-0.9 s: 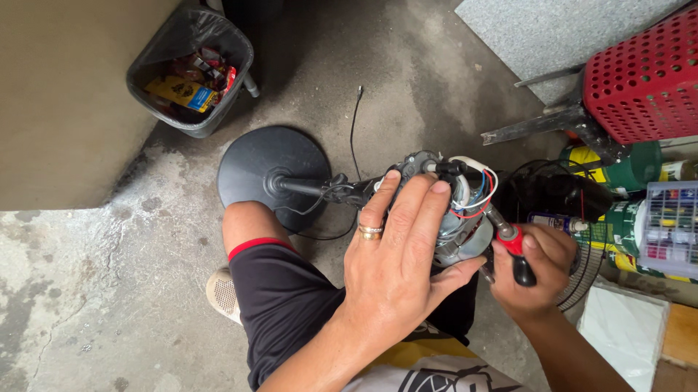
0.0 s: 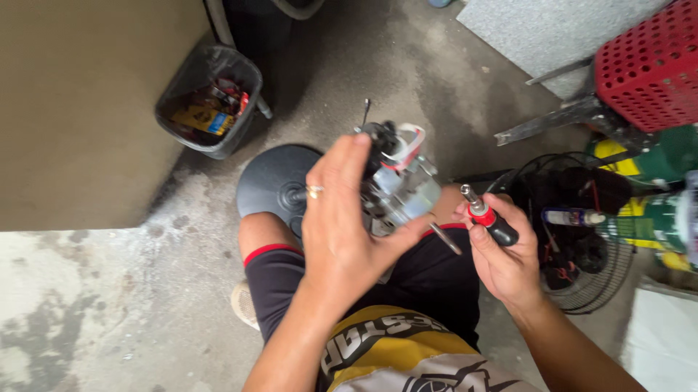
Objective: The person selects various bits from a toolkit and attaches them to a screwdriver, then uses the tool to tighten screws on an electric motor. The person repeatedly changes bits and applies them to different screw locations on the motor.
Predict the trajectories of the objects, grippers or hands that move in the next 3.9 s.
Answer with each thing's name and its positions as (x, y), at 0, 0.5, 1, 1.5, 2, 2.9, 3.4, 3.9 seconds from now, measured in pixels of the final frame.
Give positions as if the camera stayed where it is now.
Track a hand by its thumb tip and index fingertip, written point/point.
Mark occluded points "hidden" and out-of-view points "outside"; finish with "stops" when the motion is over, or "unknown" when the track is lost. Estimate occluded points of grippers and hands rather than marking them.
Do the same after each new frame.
silver fan motor on black stand: (399, 183) (375, 116) (376, 121) (376, 121) (376, 121) (354, 128) (351, 134) (351, 135)
red and black ratchet screwdriver: (485, 217) (474, 188) (480, 190) (476, 210) (481, 223) (435, 145) (435, 148) (424, 158)
metal socket bit: (468, 193) (456, 149) (462, 151) (471, 184) (465, 198) (403, 118) (403, 120) (397, 122)
left hand: (421, 221)/(362, 136) (393, 147)/(317, 54) (385, 165)/(362, 150) (489, 200)/(485, 176) (470, 207)/(476, 195) (376, 162)/(291, 76) (366, 163)/(291, 85) (366, 163)/(288, 89)
right hand: (476, 233)/(489, 199) (474, 202)/(476, 161) (494, 200)/(474, 164) (498, 218)/(460, 199) (503, 237)/(474, 193) (430, 160)/(415, 117) (441, 158)/(411, 119) (426, 159)/(405, 116)

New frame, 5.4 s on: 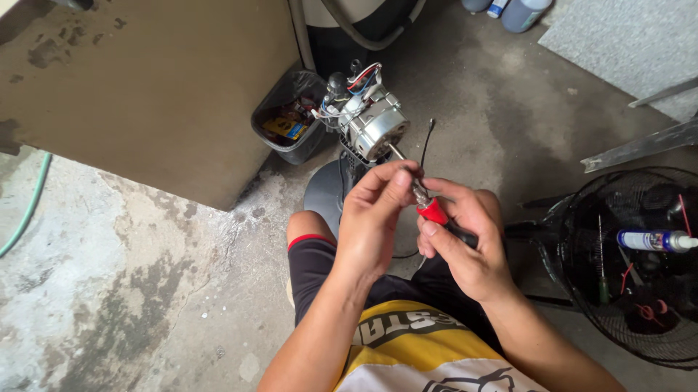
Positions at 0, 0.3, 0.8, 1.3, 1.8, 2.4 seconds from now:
metal socket bit: (416, 185) (411, 174) (415, 178) (414, 180) (408, 178) (391, 169)
left hand: (402, 175)/(412, 164) (395, 172)/(414, 164) (407, 182)/(423, 174) (407, 181)/(419, 165) (402, 183)/(403, 166) (379, 173)/(385, 159)
right hand: (428, 228)/(426, 188) (439, 226)/(434, 197) (432, 225)/(445, 192) (453, 218)/(434, 198) (443, 222)/(427, 194) (439, 221)/(426, 187)

